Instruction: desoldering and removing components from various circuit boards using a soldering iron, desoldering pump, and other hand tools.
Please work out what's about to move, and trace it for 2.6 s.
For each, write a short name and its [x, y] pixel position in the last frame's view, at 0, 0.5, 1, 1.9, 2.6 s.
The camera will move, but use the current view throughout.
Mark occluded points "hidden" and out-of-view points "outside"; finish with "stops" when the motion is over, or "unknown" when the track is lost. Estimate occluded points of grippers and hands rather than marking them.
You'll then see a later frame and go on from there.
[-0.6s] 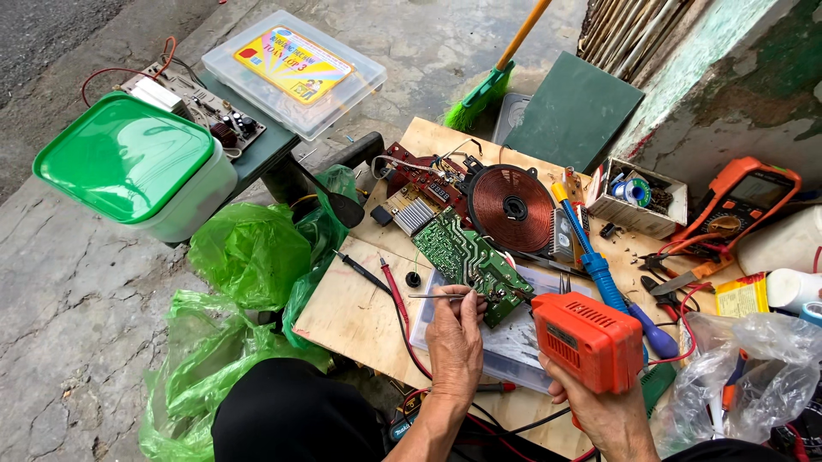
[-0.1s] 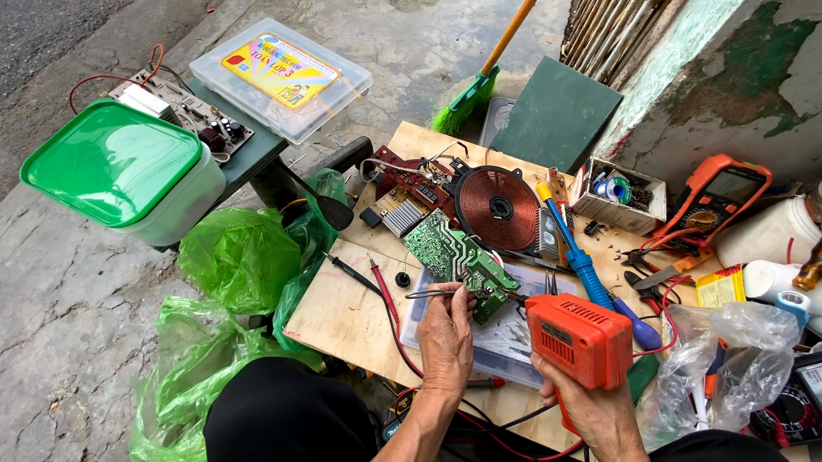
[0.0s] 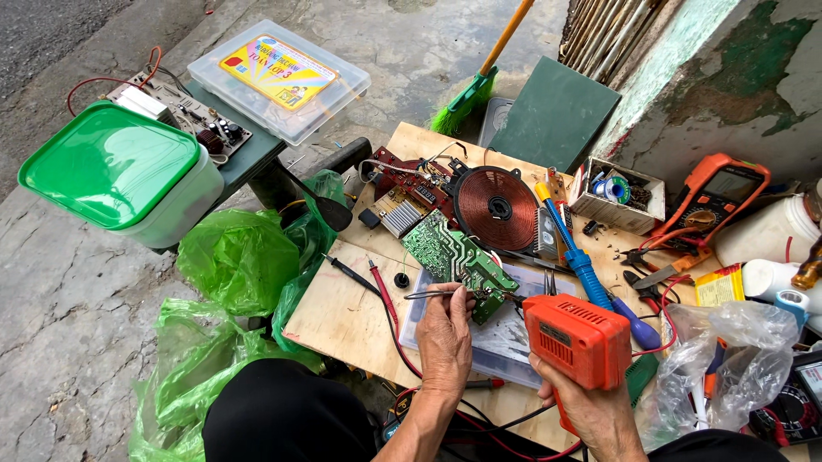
orange soldering gun: [577, 339] [569, 341] [563, 342] [563, 346] [557, 348]

